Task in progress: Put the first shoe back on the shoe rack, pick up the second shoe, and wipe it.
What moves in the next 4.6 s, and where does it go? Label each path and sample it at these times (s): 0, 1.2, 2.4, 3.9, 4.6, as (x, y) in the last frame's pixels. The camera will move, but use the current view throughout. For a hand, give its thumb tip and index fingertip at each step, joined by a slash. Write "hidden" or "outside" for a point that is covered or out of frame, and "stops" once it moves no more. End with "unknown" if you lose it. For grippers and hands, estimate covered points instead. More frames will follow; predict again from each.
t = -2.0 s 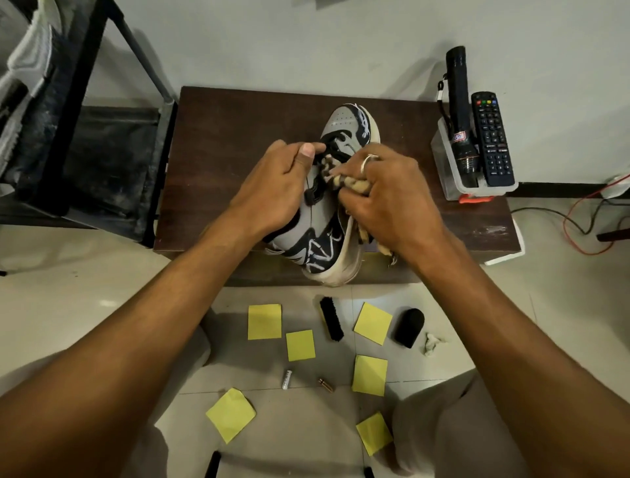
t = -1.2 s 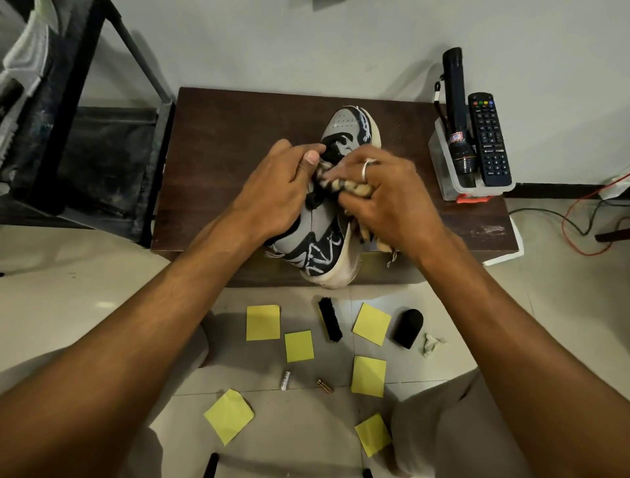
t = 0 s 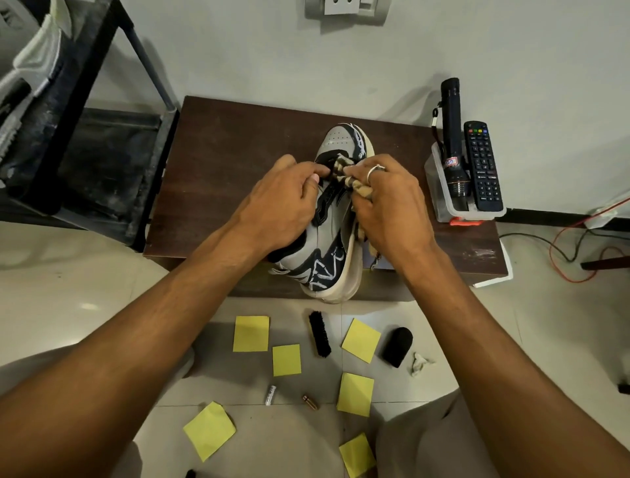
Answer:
grey and black sneaker: (329, 215) (321, 212) (321, 207) (318, 212) (299, 211)
striped fringed cloth: (360, 189) (349, 214) (349, 224) (358, 220) (360, 155)
left hand: (315, 171)/(329, 166) (297, 174)/(305, 160) (295, 176)/(306, 161) (292, 177)/(301, 162) (285, 158)/(289, 154)
right hand: (355, 187)/(347, 170) (337, 217)/(317, 207) (340, 234)/(315, 227) (348, 224)/(332, 208) (354, 156)/(339, 133)

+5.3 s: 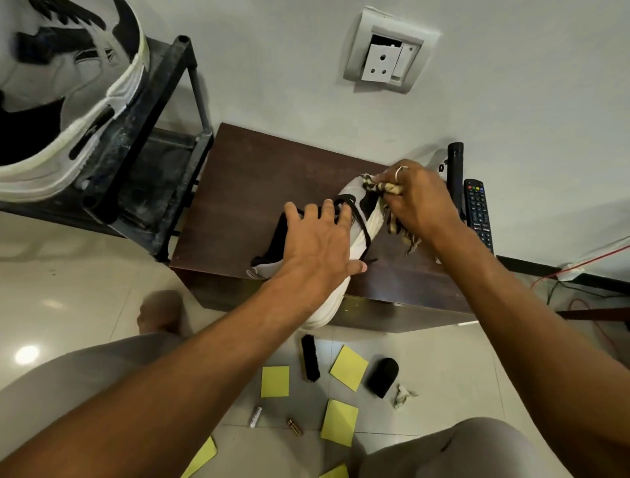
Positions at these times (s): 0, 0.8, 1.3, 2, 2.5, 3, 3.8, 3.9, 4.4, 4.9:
grey and black sneaker: (320, 246) (320, 246) (321, 248) (324, 242) (317, 225) stops
striped fringed cloth: (390, 192) (380, 206) (378, 224) (392, 231) (408, 258) (376, 248) (404, 232) (393, 245) (389, 271) (383, 268)
left hand: (367, 259)/(345, 198) (368, 260)/(346, 202) (367, 261)/(344, 208) (362, 263)/(360, 211) (350, 238)/(362, 217) (334, 239)/(344, 211) (334, 241)/(342, 214) (352, 252)/(353, 211) (349, 247)/(360, 230) (349, 250)/(361, 229)
right hand: (386, 191)/(373, 179) (375, 203)/(368, 198) (373, 224)/(362, 212) (387, 231)/(373, 219) (403, 249)/(400, 230) (373, 242)/(370, 236) (402, 227)/(395, 223) (391, 242)/(387, 230) (397, 252)/(399, 239) (388, 256)/(389, 247)

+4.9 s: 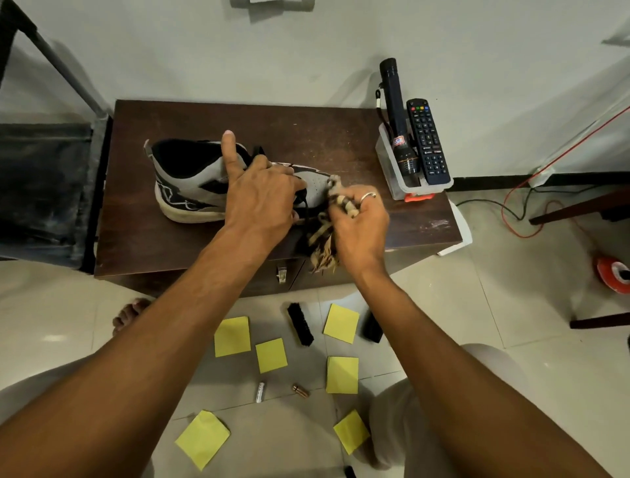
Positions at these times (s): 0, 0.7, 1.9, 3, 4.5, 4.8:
grey and black sneaker: (246, 187) (244, 185) (216, 164) (223, 163) (238, 158) (235, 159)
striped fringed cloth: (332, 219) (331, 220) (287, 251) (286, 224) (283, 210) (277, 193)
left hand: (291, 209)/(300, 183) (291, 206)/(297, 177) (253, 190)/(246, 162) (254, 192)/(249, 161) (246, 177)/(213, 156) (241, 182)/(211, 157)
right hand: (334, 205)/(332, 195) (333, 206)/(333, 194) (283, 229)/(280, 217) (281, 202)/(272, 190) (280, 192)/(274, 174) (272, 183)/(262, 168)

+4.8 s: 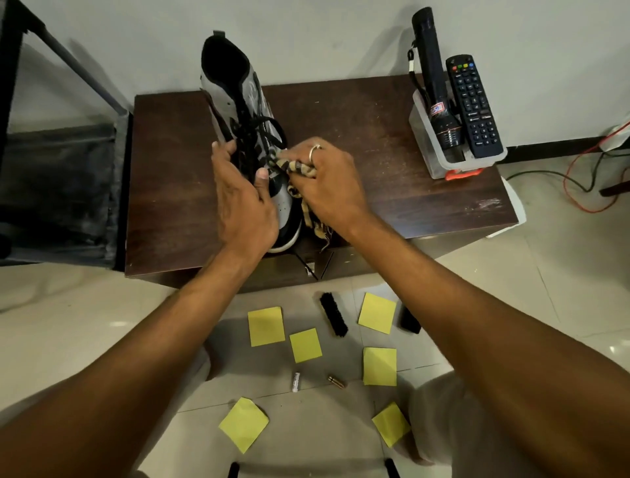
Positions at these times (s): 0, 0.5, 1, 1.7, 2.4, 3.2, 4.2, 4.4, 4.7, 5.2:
grey and black sneaker: (252, 146) (259, 147) (262, 147) (263, 148) (272, 152) stops
striped fringed cloth: (298, 180) (298, 188) (309, 178) (300, 183) (327, 217) (328, 201) (309, 214) stops
left hand: (259, 171)/(227, 147) (264, 177)/(236, 145) (264, 177)/(242, 145) (268, 174)/(237, 132) (261, 171)/(243, 124) (264, 168)/(240, 132) stops
right hand: (292, 170)/(281, 153) (295, 185)/(276, 165) (304, 175)/(289, 158) (295, 174)/(285, 160) (324, 211)/(305, 197) (315, 176)/(304, 176) (302, 198)/(291, 187) (296, 200)/(294, 194) (301, 201)/(290, 194) (304, 206)/(290, 185)

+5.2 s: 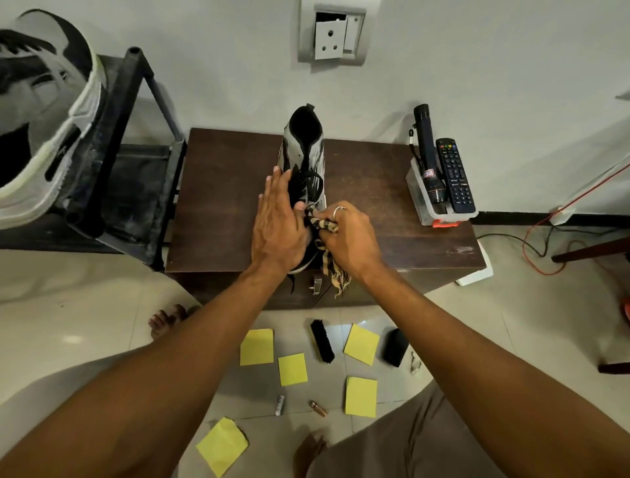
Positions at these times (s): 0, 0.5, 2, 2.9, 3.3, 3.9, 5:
striped fringed cloth: (326, 241) (331, 227) (349, 215) (343, 227) (329, 210) (339, 224) (348, 206)
left hand: (295, 202)/(282, 172) (297, 202)/(282, 173) (300, 202)/(282, 171) (299, 203)/(280, 172) (298, 202)/(280, 171) (299, 202)/(280, 171) (319, 214)/(287, 170)
right hand: (324, 231)/(315, 214) (327, 215)/(318, 204) (331, 194)/(332, 188) (332, 208)/(328, 204) (327, 186)/(320, 181) (330, 207)/(322, 198) (340, 186)/(332, 175)

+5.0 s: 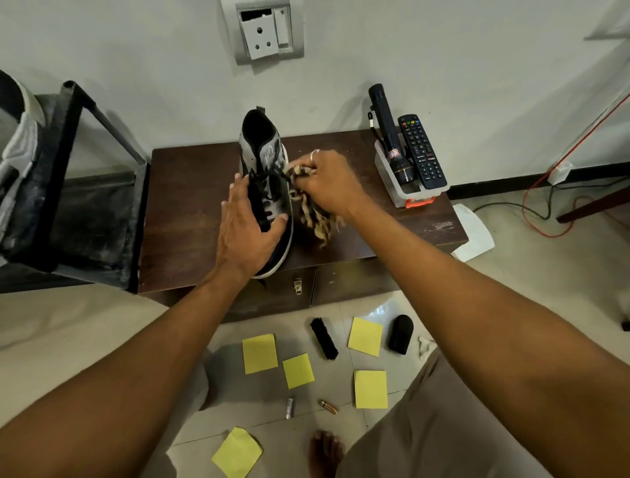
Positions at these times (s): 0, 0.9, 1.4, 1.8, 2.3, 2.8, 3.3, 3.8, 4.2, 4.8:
grey and black sneaker: (266, 194) (265, 221) (270, 214) (272, 213) (277, 213) (276, 214) (276, 215) (278, 215) (280, 214) (286, 209)
striped fringed cloth: (309, 201) (304, 231) (289, 199) (285, 191) (291, 193) (288, 198) (288, 197) (293, 197) (310, 203) (316, 208)
left hand: (282, 214)/(242, 175) (261, 193)/(234, 160) (268, 181)/(265, 157) (269, 179)/(267, 159) (277, 190)/(267, 159) (270, 193)/(266, 161) (270, 191)/(265, 160) (272, 191)/(266, 161) (269, 189)/(265, 158) (287, 201)/(262, 158)
right hand: (297, 181)/(288, 172) (304, 217)/(302, 203) (288, 191)/(292, 172) (285, 186)/(288, 173) (290, 191)/(293, 175) (282, 194)/(284, 182) (284, 190)/(284, 186) (291, 196)/(292, 187) (313, 184)/(309, 173) (321, 186)/(318, 173)

